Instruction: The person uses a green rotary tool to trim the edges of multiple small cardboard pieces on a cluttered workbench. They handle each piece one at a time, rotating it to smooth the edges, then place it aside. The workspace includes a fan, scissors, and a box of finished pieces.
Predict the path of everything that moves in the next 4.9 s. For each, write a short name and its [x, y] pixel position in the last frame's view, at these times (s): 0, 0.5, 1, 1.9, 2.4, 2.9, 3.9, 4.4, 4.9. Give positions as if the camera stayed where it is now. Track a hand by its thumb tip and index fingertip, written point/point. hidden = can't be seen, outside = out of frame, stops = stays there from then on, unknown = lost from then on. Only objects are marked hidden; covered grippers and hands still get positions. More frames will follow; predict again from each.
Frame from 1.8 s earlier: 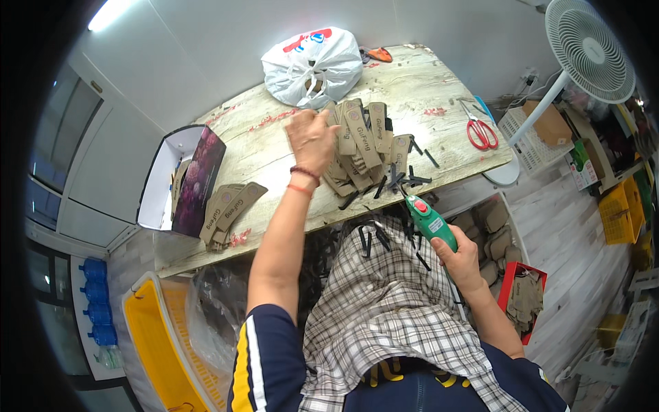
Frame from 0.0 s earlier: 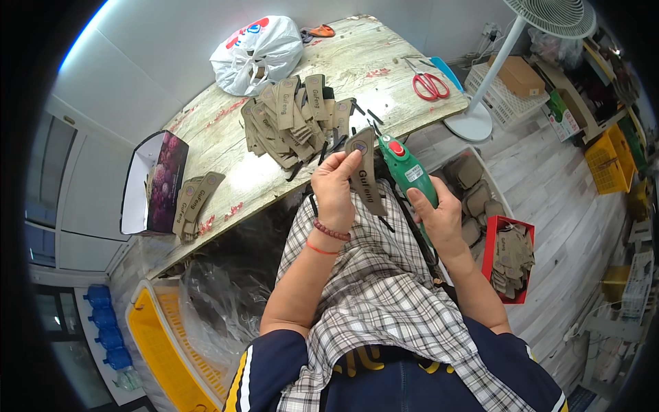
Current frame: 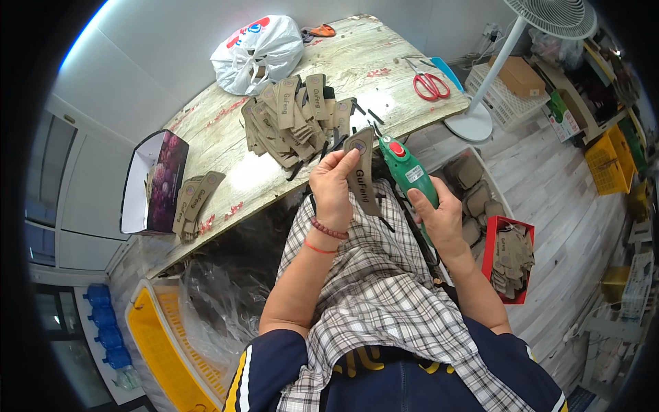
green rotary tool: [408, 171] [398, 174] [395, 178] [380, 158] [396, 169] [401, 168] [387, 179] [359, 177] [386, 174]
brown GuFeng piece: [362, 173] [333, 173] [198, 188] [197, 199] [197, 199] [197, 199] [197, 199] [197, 199] hidden
brown GuFeng piece: hidden hidden [283, 102] [322, 128] [357, 139] [359, 174] [317, 164] [249, 170] [200, 193]
left hand: [354, 153]/[354, 151] [336, 153]/[338, 151] [194, 172]/[193, 164] [301, 108]/[302, 109] [345, 134]/[347, 134] [350, 152]/[353, 151] [318, 152]/[320, 155] [253, 162]/[253, 166] [288, 93]/[271, 85]
right hand: [410, 191]/[414, 184] [402, 195]/[409, 182] [400, 196]/[407, 192] [382, 176]/[391, 172] [395, 188]/[403, 184] [403, 188]/[410, 181] [393, 201]/[401, 186] [366, 196]/[373, 183] [389, 190]/[396, 185]

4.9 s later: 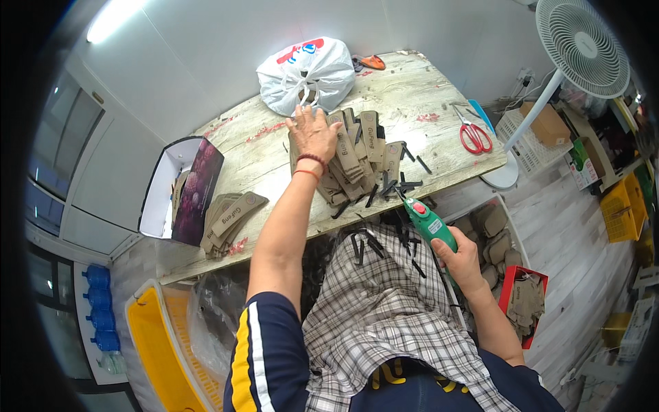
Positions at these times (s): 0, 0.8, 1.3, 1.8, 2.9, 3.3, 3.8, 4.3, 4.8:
green rotary tool: [430, 225] [432, 220] [444, 222] [444, 227] [420, 235] [420, 224] [431, 230] [429, 218] [440, 224]
brown GuFeng piece: hidden [406, 191] [428, 223] [397, 232] [359, 220] [245, 211] [238, 213] stops
brown GuFeng piece: hidden hidden hidden hidden hidden hidden hidden [391, 183] [414, 209]
left hand: [337, 125]/[321, 113] [380, 162]/[381, 163] [407, 192]/[406, 194] [392, 194]/[395, 193] [362, 202]/[360, 202] [245, 197]/[243, 198] [338, 132]/[326, 120] [374, 162]/[375, 163] [402, 189]/[401, 190]
right hand: [433, 242]/[437, 235] [433, 238]/[437, 230] [444, 242]/[447, 234] [445, 248]/[449, 236] [424, 255]/[431, 236] [424, 245]/[428, 232] [433, 249]/[440, 238] [430, 238]/[436, 228] [439, 243]/[444, 235]

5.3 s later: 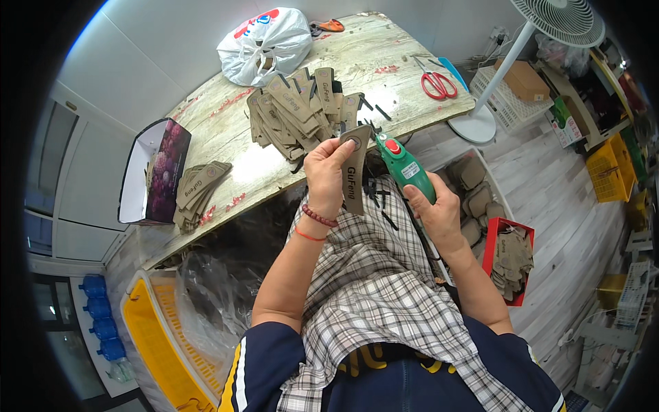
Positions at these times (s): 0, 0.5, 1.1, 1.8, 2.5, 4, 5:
green rotary tool: [406, 169] [396, 174] [367, 183] [381, 173] [395, 166] [392, 177] [374, 164]
brown GuFeng piece: [353, 171] [331, 157] [306, 172] [213, 183] [213, 183] [213, 183] hidden
brown GuFeng piece: hidden hidden hidden hidden [354, 135] [325, 156] [219, 176]
left hand: [348, 141]/[352, 141] [333, 144]/[335, 144] [311, 165]/[311, 165] [283, 89]/[270, 92] [338, 115]/[338, 114] [330, 149]/[328, 147] [228, 159]/[229, 164]
right hand: [406, 188]/[412, 180] [400, 195]/[408, 182] [373, 203]/[381, 186] [385, 189]/[392, 184] [395, 183]/[403, 177] [396, 197]/[404, 184] [379, 181]/[385, 175]

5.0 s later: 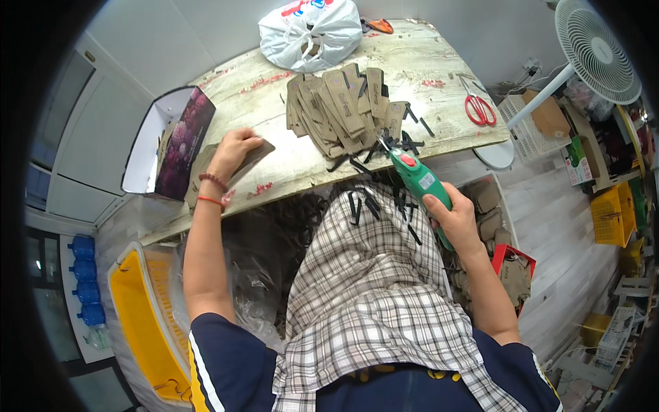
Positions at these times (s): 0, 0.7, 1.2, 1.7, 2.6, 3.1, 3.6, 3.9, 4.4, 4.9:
green rotary tool: [420, 179] [435, 177] [436, 187] [442, 186] [435, 195] [408, 187] [431, 188] [432, 179] [438, 186] [447, 184]
brown GuFeng piece: [250, 158] [232, 169] [232, 169] [232, 169] [232, 169] [232, 169] hidden hidden hidden hidden
brown GuFeng piece: hidden [353, 96] [411, 156] [421, 185] [376, 167] [300, 157] [224, 165] stops
brown GuFeng piece: hidden hidden hidden hidden hidden hidden hidden [370, 115] [444, 166] [445, 194]
left hand: [261, 141]/[260, 146] [349, 91]/[344, 84] [392, 131]/[392, 132] [406, 158]/[404, 160] [377, 150]/[377, 152] [302, 150]/[299, 153] [340, 102]/[321, 84] [346, 99]/[339, 91] [393, 127]/[393, 128] [412, 159]/[411, 160]
right hand: [425, 198]/[427, 192] [436, 195]/[438, 193] [437, 207]/[439, 200] [443, 205]/[445, 198] [439, 216]/[444, 202] [413, 206]/[417, 194] [433, 207]/[435, 201] [434, 198]/[437, 191] [440, 205]/[441, 199] [448, 204]/[448, 197]

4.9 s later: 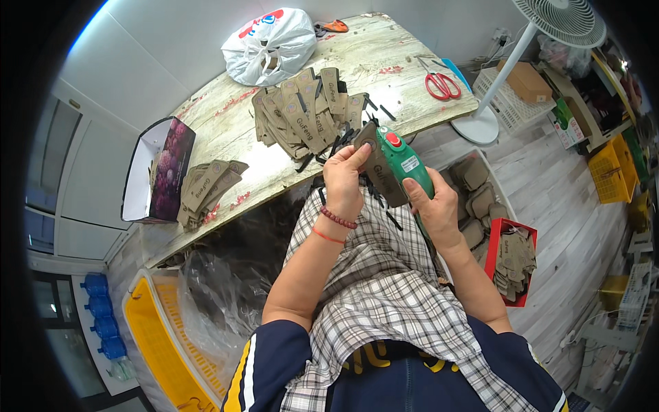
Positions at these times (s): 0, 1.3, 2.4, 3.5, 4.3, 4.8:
green rotary tool: [405, 162] [389, 180] [396, 171] [401, 173] [399, 176] [400, 167]
brown GuFeng piece: [380, 168] [209, 173] [203, 183] [203, 183] hidden hidden
brown GuFeng piece: hidden hidden [354, 141] [336, 171] [238, 177] [202, 182]
left hand: [367, 145]/[367, 147] [214, 164]/[210, 158] [338, 123]/[339, 123] [343, 144]/[346, 145] [223, 148]/[221, 136] [314, 95]/[306, 89]
right hand: [406, 181]/[412, 175] [395, 199]/[401, 189] [397, 188]/[405, 182] [403, 192]/[411, 182] [402, 190]/[407, 189] [403, 186]/[409, 185]

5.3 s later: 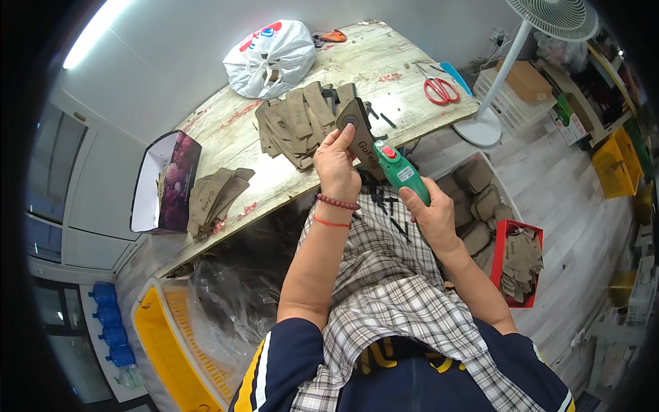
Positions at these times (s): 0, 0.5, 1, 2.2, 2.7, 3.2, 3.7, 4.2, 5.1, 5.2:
green rotary tool: [402, 173] [411, 170] [412, 175] [387, 174] [381, 165] [398, 176] [405, 172] [403, 175] [393, 181] [393, 179]
brown GuFeng piece: [362, 142] [383, 158] [355, 175] [214, 197] [214, 197] [214, 197] [214, 197] [214, 197] hidden hidden
brown GuFeng piece: hidden hidden hidden [297, 92] [290, 109] [361, 150] [380, 179] [339, 175] [223, 201] [223, 201]
left hand: [349, 125]/[349, 125] [372, 145]/[374, 144] [357, 152]/[358, 151] [295, 99]/[292, 92] [281, 112]/[277, 111] [349, 138]/[343, 144] [366, 160]/[361, 161] [341, 154]/[339, 150] [273, 132]/[262, 129] [301, 117]/[289, 115]
right hand: [402, 190]/[408, 187] [411, 187]/[417, 183] [414, 193]/[420, 186] [390, 191]/[398, 189] [385, 182]/[393, 178] [400, 194]/[407, 191] [405, 190]/[411, 187] [406, 196]/[413, 187] [396, 197]/[403, 194] [396, 196]/[403, 193]

